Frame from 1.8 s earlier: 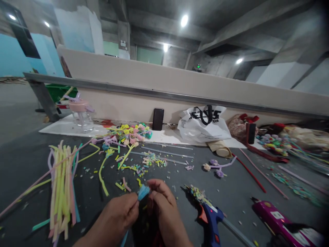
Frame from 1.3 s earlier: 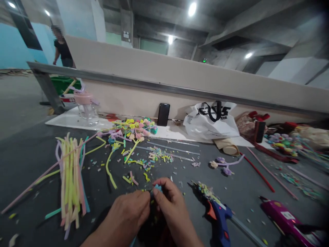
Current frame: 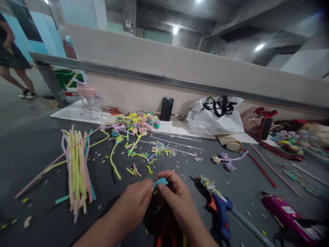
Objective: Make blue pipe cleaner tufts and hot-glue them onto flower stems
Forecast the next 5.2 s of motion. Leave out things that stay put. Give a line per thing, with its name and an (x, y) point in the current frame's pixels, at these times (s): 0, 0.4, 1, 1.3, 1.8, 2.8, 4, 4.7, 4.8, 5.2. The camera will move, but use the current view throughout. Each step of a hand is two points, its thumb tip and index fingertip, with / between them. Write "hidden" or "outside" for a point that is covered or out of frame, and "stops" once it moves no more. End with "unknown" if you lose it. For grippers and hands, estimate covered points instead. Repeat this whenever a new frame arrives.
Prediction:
left hand: (152, 188)/(152, 199) (153, 185)/(154, 196) (153, 188)/(151, 199) (154, 188)/(153, 200) (155, 182)/(152, 196) (159, 194)/(155, 201) (160, 188)/(158, 200) (156, 185)/(152, 200) stops
right hand: (158, 184)/(159, 178) (161, 180)/(166, 181) (159, 183)/(165, 186) (159, 183)/(164, 186) (163, 184)/(164, 167) (159, 186)/(160, 184) (161, 190)/(158, 181) (157, 186)/(162, 188) stops

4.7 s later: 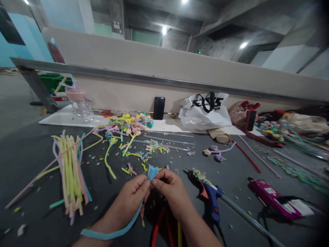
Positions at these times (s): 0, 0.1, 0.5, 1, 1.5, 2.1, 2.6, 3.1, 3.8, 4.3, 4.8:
blue pipe cleaner with tufted end: (152, 175) (152, 175) (150, 174) (151, 176) (151, 176) (155, 182) (154, 180) (151, 178) (155, 181) stops
left hand: (150, 180)/(147, 194) (151, 180)/(147, 194) (150, 181)/(147, 194) (149, 183)/(147, 195) (150, 181)/(148, 195) (154, 184)/(152, 196) (154, 187)/(154, 196) (152, 182)/(149, 194) (157, 187)/(154, 196) (157, 192)/(155, 199) (156, 189)/(154, 201)
right hand: (151, 181)/(155, 182) (151, 180)/(156, 182) (151, 181)/(154, 182) (150, 181)/(155, 184) (153, 180)/(154, 178) (154, 180)/(155, 176) (152, 180)/(153, 177) (156, 174)/(153, 168) (154, 187)/(152, 172) (153, 184)/(153, 176) (152, 182)/(153, 178)

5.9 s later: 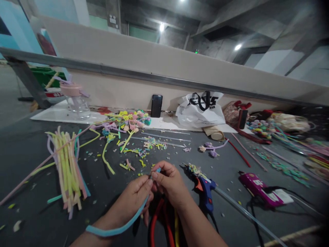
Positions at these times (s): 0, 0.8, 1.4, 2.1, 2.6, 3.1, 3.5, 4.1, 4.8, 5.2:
blue pipe cleaner with tufted end: (154, 174) (149, 172) (150, 171) (146, 165) (138, 164) (139, 164) (142, 166) (144, 166) (149, 189) (151, 188)
scissors with red and yellow handles: (162, 202) (162, 202) (168, 200) (196, 193) (178, 189) (162, 185) (165, 189) (172, 188) (180, 204) (180, 205)
left hand: (155, 179)/(154, 190) (151, 175)/(148, 185) (150, 175)/(148, 187) (145, 172)/(146, 182) (139, 173)/(138, 182) (139, 174)/(138, 183) (140, 175)/(141, 184) (140, 174)/(138, 189) (143, 189)/(138, 204) (148, 190)/(139, 200)
right hand: (152, 174)/(153, 172) (159, 163)/(158, 154) (174, 229)/(169, 198) (207, 238)/(189, 191) unknown

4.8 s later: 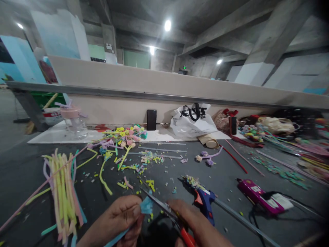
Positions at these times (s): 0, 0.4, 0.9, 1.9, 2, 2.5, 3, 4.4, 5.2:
blue pipe cleaner with tufted end: (145, 207) (147, 206) (147, 189) (151, 193) (152, 193) (153, 193) (148, 187) (146, 196) (142, 192)
scissors with red and yellow handles: (175, 220) (176, 220) (171, 198) (155, 206) stops
left hand: (139, 207)/(135, 225) (144, 207)/(136, 220) (145, 193)/(141, 211) (150, 201)/(146, 211) (152, 199)/(149, 209) (151, 199)/(150, 214) (147, 193)/(147, 206) (150, 203)/(152, 202) (146, 195)/(148, 195)
right hand: (176, 246)/(161, 210) (174, 243)/(165, 226) (168, 212)/(167, 192) (149, 193)/(151, 191) (150, 193)/(153, 191) (147, 196)/(149, 194) (150, 188)/(150, 174) (149, 206)/(145, 207) (146, 196)/(145, 204)

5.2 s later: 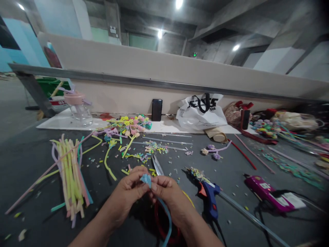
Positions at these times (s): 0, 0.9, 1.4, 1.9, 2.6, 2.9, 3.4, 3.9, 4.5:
blue pipe cleaner with tufted end: (147, 180) (146, 177) (151, 173) (143, 169) (153, 176) stops
left hand: (151, 184)/(152, 184) (149, 179)/(150, 176) (152, 182)/(159, 182) (147, 175)/(151, 173) (156, 183)/(155, 193) (155, 184)/(153, 194) (155, 182)/(151, 195) (156, 181)/(150, 192) (155, 182)/(151, 192)
right hand: (151, 185)/(149, 192) (149, 183)/(147, 193) (153, 180)/(153, 193) (153, 178)/(150, 182) (155, 176)/(152, 177) (154, 179)/(152, 180) (157, 175)/(154, 173) (156, 176)/(153, 175) (158, 178)/(153, 168)

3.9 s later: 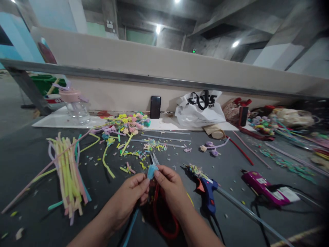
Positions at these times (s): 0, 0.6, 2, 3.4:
blue pipe cleaner with tufted end: (152, 172) (153, 174) (155, 183) (157, 180)
left hand: (154, 178)/(149, 189) (154, 179)/(150, 189) (152, 186)/(158, 198) (155, 184)/(151, 197)
right hand: (155, 173)/(152, 172) (156, 175)/(152, 165) (156, 181)/(151, 180) (158, 181)/(152, 172)

